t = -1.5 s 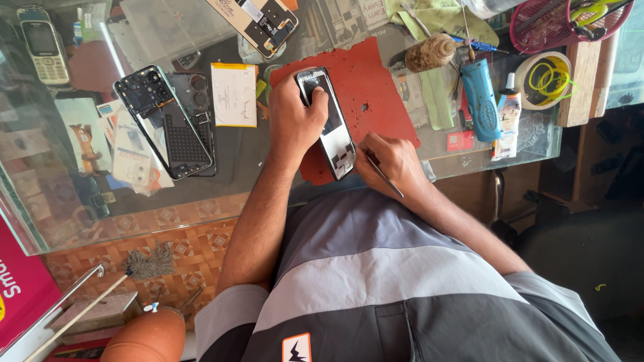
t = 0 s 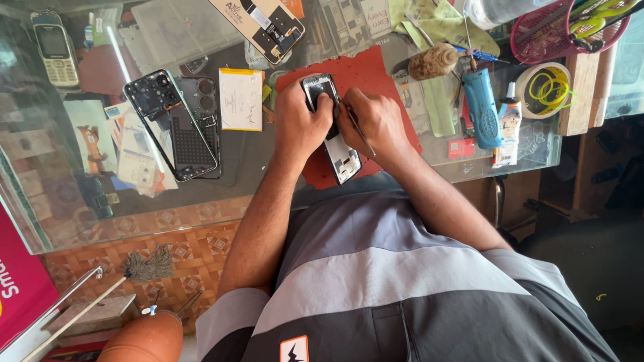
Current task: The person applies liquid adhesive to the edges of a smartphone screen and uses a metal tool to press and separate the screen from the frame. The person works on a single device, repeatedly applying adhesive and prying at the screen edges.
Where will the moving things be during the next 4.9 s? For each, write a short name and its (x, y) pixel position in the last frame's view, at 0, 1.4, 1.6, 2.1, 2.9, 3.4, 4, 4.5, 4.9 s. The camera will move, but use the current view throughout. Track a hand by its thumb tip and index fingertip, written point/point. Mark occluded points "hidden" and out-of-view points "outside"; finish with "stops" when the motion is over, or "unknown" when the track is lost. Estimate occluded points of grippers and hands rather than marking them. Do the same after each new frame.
thin metal blade tool: (359, 131) (376, 181) (370, 165) (353, 117) (356, 124) (357, 124) (355, 124) (354, 119) (377, 167)
right hand: (341, 106)/(349, 106) (356, 160)/(366, 160) (349, 142)/(360, 145) (330, 89)/(338, 86) (331, 97)/(336, 94) (330, 96)/(335, 93) (331, 96)/(335, 93) (332, 98)/(341, 98) (356, 156)/(364, 156)

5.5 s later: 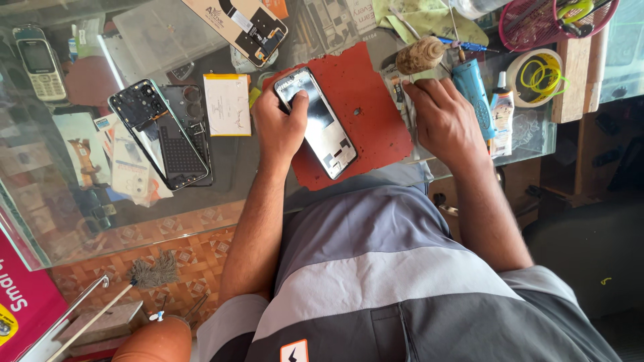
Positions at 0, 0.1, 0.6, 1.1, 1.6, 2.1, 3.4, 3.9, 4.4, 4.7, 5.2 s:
smartphone frame with black and silver inner plate: (315, 123) (316, 124) (318, 121) (321, 117) (320, 118) (320, 117) (309, 106) (309, 107) (309, 107) (311, 107) (316, 120)
small stained bottle with needle tip: (420, 55) (420, 55) (420, 55) (418, 47) (365, 97) (365, 96) (393, 187) (397, 186) (423, 139) (447, 55) (446, 64)
left hand: (302, 93)/(300, 74) (302, 93)/(300, 74) (305, 87)/(301, 70) (307, 83)/(304, 67) (307, 81)/(304, 67) (307, 81)/(304, 67) (289, 77)/(281, 61) (288, 79)/(282, 62) (288, 79)/(281, 62) (291, 78)/(286, 64) (302, 85)/(299, 70)
right hand: (420, 106)/(405, 82) (437, 109)/(425, 90) (455, 82)/(481, 64) (408, 64)/(437, 29) (358, 109)/(366, 73) (358, 109)/(367, 74) (387, 200)/(391, 169) (390, 197)/(394, 167) (415, 146)/(427, 121) (427, 69)/(464, 42) outside

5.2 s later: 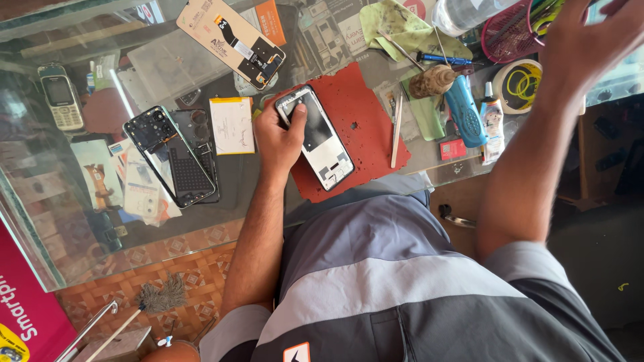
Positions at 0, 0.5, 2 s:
left hand: (301, 106)/(297, 93) (311, 106)/(309, 101) (309, 103)/(311, 97)

